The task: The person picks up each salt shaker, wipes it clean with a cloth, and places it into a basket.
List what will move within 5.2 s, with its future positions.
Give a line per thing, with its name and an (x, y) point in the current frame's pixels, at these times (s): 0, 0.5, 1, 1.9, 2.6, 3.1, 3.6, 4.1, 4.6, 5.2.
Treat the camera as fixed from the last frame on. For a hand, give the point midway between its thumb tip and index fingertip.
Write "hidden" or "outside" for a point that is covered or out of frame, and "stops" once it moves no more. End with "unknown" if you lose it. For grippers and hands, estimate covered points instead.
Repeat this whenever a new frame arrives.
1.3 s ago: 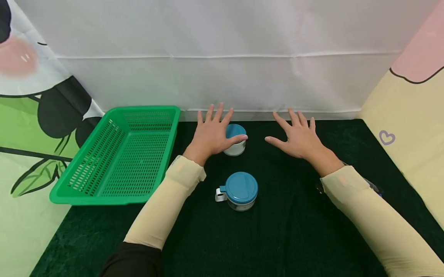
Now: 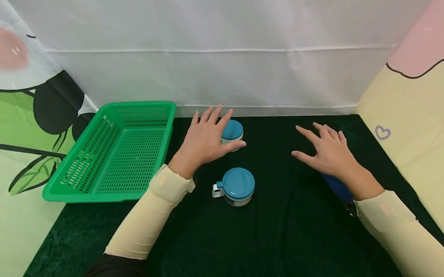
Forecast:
blue cleaning cloth with black loop: (338, 187) (338, 187) (338, 187) (338, 187) (334, 174) (333, 174) (332, 173) (332, 173) (330, 171) (330, 165)
right hand: (288, 140) (299, 148) (309, 154) (315, 167) (319, 169) (319, 166) (319, 167) (318, 169) (316, 166) (316, 159)

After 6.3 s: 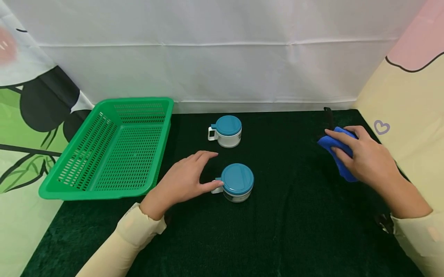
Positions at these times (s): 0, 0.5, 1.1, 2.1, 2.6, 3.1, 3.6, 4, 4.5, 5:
glass salt shaker with teal lid: (237, 182) (237, 182) (237, 182) (237, 182) (237, 182) (238, 181) (239, 179) (240, 176) (241, 162) (244, 155)
blue cleaning cloth with black loop: (337, 150) (336, 147) (334, 145) (332, 148) (330, 149) (329, 149) (328, 149) (327, 149) (325, 148) (321, 149)
left hand: (214, 167) (215, 174) (214, 178) (216, 188) (215, 189) (216, 187) (217, 181) (218, 177) (218, 163) (220, 156)
right hand: (322, 139) (321, 136) (319, 135) (315, 139) (313, 139) (313, 139) (312, 139) (311, 139) (309, 138) (305, 140)

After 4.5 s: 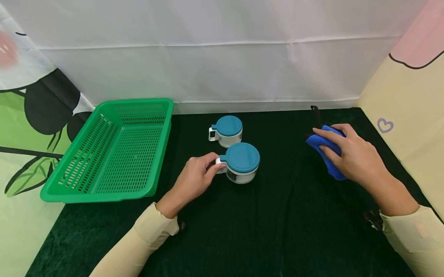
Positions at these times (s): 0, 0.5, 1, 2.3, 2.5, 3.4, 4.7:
glass salt shaker with teal lid: (242, 162) (244, 155) (246, 146) (259, 136) (260, 135) stops
blue cleaning cloth with black loop: (327, 148) (323, 148) (319, 147) (291, 145) (289, 142) stops
left hand: (219, 164) (221, 156) (222, 149) (234, 138) (235, 137) (235, 138) (232, 134)
right hand: (310, 138) (306, 139) (302, 138) (284, 123) stops

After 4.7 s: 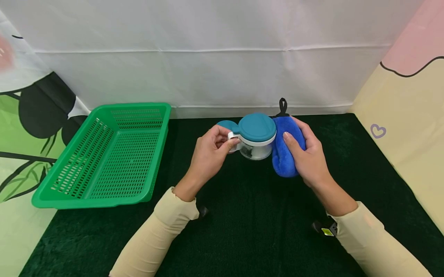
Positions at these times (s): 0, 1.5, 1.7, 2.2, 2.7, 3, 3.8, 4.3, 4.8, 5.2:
glass salt shaker with teal lid: (257, 135) (256, 135) (257, 136) (256, 132) (257, 133) (258, 133) (257, 132) (257, 133) (258, 126) (258, 127)
blue cleaning cloth with black loop: (285, 145) (285, 145) (288, 140) (280, 155) (285, 145) (287, 140) (279, 154) (286, 143) (281, 148) (285, 141)
left hand: (230, 138) (229, 137) (230, 138) (229, 134) (231, 135) (231, 135) (229, 134) (231, 135) (231, 129) (232, 129)
right hand: (281, 125) (283, 124) (285, 120) (275, 135) (281, 125) (284, 121) (275, 135) (280, 124) (279, 133) (279, 127)

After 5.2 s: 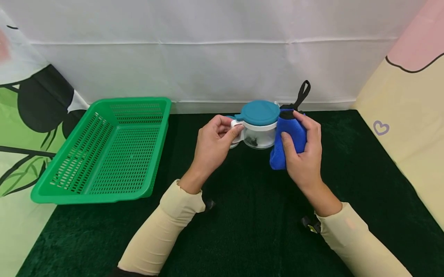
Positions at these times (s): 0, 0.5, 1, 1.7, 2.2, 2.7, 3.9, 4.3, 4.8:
blue cleaning cloth with black loop: (287, 138) (280, 143) (277, 147) (286, 137) (273, 143) (284, 136) (282, 136) (283, 140) (278, 135)
right hand: (281, 124) (266, 140) (263, 147) (277, 125) (259, 141) (278, 122) (272, 125) (283, 119) (266, 131)

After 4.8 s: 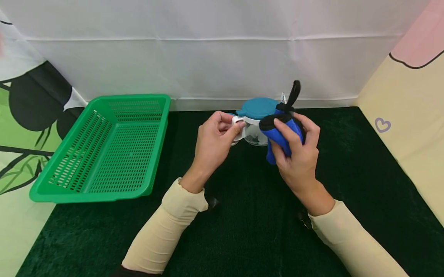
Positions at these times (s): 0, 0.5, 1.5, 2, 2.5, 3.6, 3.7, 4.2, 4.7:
glass salt shaker with teal lid: (256, 120) (254, 120) (252, 116) (255, 121) (250, 115) (250, 115) (249, 115) (255, 121) (259, 115)
blue cleaning cloth with black loop: (280, 133) (276, 138) (274, 132) (263, 151) (273, 130) (271, 131) (272, 128) (261, 151) (272, 140)
right hand: (268, 129) (260, 140) (258, 135) (246, 158) (256, 135) (253, 136) (255, 134) (244, 157) (255, 143)

